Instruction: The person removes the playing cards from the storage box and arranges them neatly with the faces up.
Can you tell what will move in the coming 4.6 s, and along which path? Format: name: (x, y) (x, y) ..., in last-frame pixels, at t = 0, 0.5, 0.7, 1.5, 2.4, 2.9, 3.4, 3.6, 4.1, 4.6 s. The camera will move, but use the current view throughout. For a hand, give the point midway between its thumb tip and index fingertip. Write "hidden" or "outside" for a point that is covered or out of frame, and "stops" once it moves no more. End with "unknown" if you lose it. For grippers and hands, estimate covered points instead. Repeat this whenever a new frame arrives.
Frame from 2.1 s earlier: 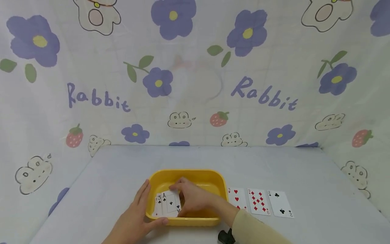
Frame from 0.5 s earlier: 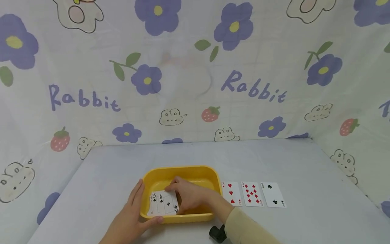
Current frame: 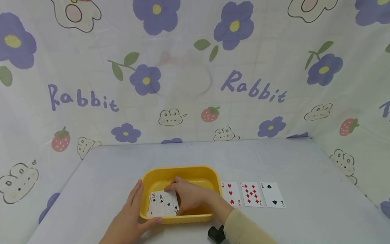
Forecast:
ace of clubs playing card: (169, 204) (170, 194) (177, 184) (265, 183) (294, 189) (293, 192) (291, 195) stops
right hand: (174, 196) (176, 188) (185, 179) (265, 178) (292, 182) (290, 186) (284, 177) (266, 167) (193, 181) (172, 190)

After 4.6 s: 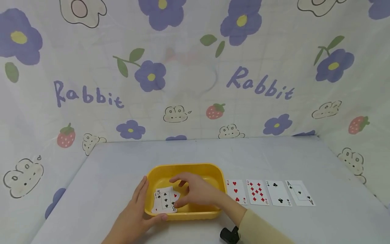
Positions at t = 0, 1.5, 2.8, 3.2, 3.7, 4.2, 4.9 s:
five of clubs playing card: (166, 201) (167, 198) (171, 197) (175, 193) (240, 190) (293, 203) (319, 192)
right hand: (177, 187) (174, 191) (176, 191) (182, 186) (239, 182) (288, 192) (315, 184)

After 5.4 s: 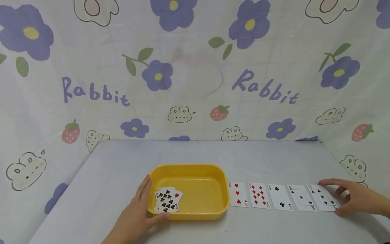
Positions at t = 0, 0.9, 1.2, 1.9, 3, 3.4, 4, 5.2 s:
ten of clubs playing card: (167, 200) (167, 200) (167, 200) (167, 200) (169, 200) (171, 198) (174, 192) (175, 193)
right hand: (317, 190) (318, 191) (304, 181) (218, 184) (177, 192) (176, 191) (178, 186) (179, 187)

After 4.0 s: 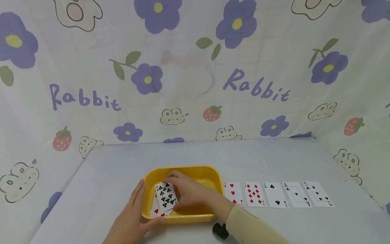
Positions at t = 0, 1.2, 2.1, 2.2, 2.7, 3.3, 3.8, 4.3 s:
ten of clubs playing card: (166, 196) (168, 197) (167, 193) (168, 190) (228, 186) (317, 186) (337, 188) (337, 193)
right hand: (173, 189) (173, 189) (173, 186) (174, 185) (231, 178) (309, 178) (329, 181) (331, 186)

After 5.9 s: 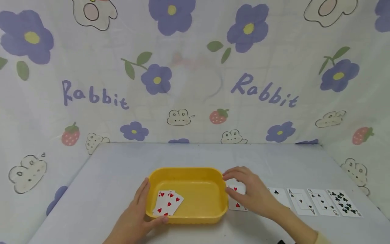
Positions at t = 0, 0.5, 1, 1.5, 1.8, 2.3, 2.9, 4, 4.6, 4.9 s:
five of hearts playing card: (169, 204) (169, 204) (169, 204) (163, 198) (163, 200) (165, 201) (167, 202) (166, 198) (166, 197) (168, 194)
right hand: (225, 179) (186, 187) (182, 196) (175, 193) (171, 193) (170, 194) (169, 193) (169, 192) (169, 191) (171, 188)

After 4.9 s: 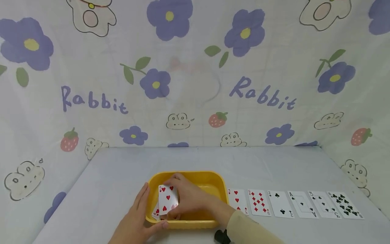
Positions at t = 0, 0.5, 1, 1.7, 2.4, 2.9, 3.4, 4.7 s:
five of hearts playing card: (168, 198) (202, 186) (251, 204) (249, 226) (244, 232) stops
right hand: (171, 192) (201, 181) (246, 199) (244, 216) (239, 221) (239, 221) (244, 210) (244, 203)

